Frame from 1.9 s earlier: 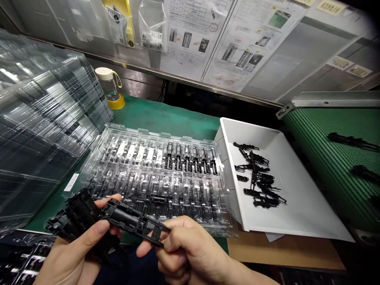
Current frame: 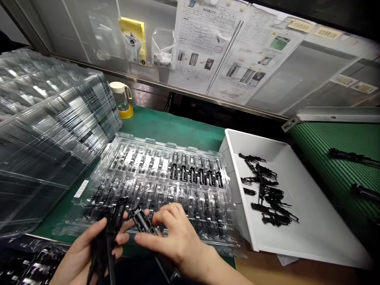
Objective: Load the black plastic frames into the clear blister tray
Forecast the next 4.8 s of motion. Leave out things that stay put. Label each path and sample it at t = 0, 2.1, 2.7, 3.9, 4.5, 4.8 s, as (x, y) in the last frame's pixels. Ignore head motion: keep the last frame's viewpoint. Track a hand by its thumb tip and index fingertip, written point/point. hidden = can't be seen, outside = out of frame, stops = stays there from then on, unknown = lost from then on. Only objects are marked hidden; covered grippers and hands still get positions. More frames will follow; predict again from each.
bunch of black plastic frames: (122, 237) (121, 240) (134, 231) (148, 243) (147, 232) (141, 196)
right hand: (156, 236)/(138, 235) (173, 259)/(157, 267) (167, 235)/(164, 220) (160, 248)/(153, 232) (155, 242)/(148, 223) (169, 203)/(162, 198)

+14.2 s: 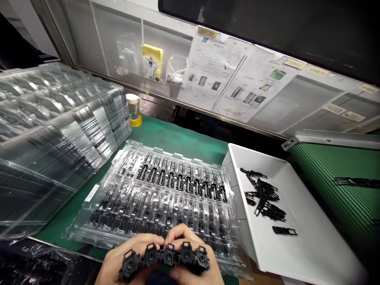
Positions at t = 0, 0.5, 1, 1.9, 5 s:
bunch of black plastic frames: (165, 257) (148, 256) (134, 237) (125, 215) hidden
right hand: (170, 274)/(163, 256) (151, 274)/(149, 252) (136, 246)/(137, 233) (141, 227)/(132, 220) (266, 234)/(265, 230)

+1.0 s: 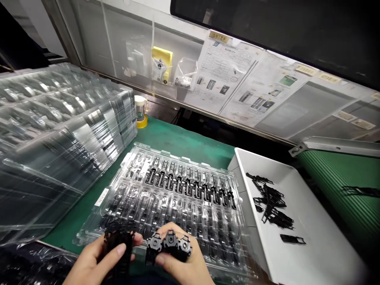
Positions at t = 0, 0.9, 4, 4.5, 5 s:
bunch of black plastic frames: (148, 247) (134, 222) hidden (132, 223) (132, 223)
bunch of three black plastic frames: hidden hidden (268, 236) (260, 244) (222, 252)
left hand: (114, 240)/(125, 232) (117, 229)/(124, 218) unknown
right hand: (156, 260)/(155, 245) (152, 236)/(143, 228) (274, 242)/(274, 238) (264, 246)/(244, 222) (234, 265)/(216, 238)

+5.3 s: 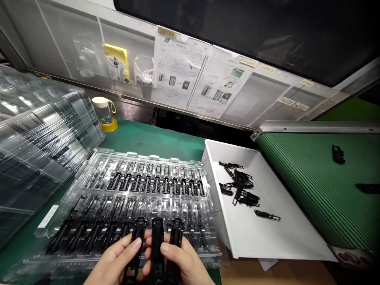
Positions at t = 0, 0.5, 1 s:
bunch of three black plastic frames: (156, 249) (149, 260) (140, 261)
right hand: (162, 244)/(148, 238) (143, 277)/(134, 259) (139, 278)/(133, 243)

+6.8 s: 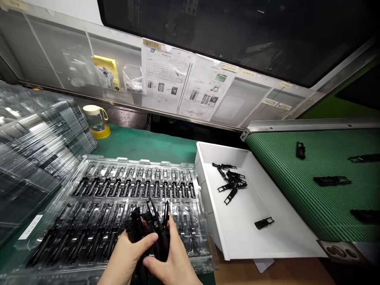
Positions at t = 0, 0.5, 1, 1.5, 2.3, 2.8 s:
bunch of black plastic frames: (148, 236) (149, 239) (154, 262) (146, 244) (148, 247) (145, 258)
left hand: (158, 230)/(154, 222) (147, 250)/(149, 237) (144, 276)/(158, 271) (152, 244)/(151, 245) (145, 238)/(147, 233) (144, 243)/(148, 236)
right hand: (148, 258)/(163, 213) (168, 243)/(167, 214) (172, 265)/(157, 234) (165, 227)/(165, 227) (181, 210)/(171, 211) (155, 247)/(150, 231)

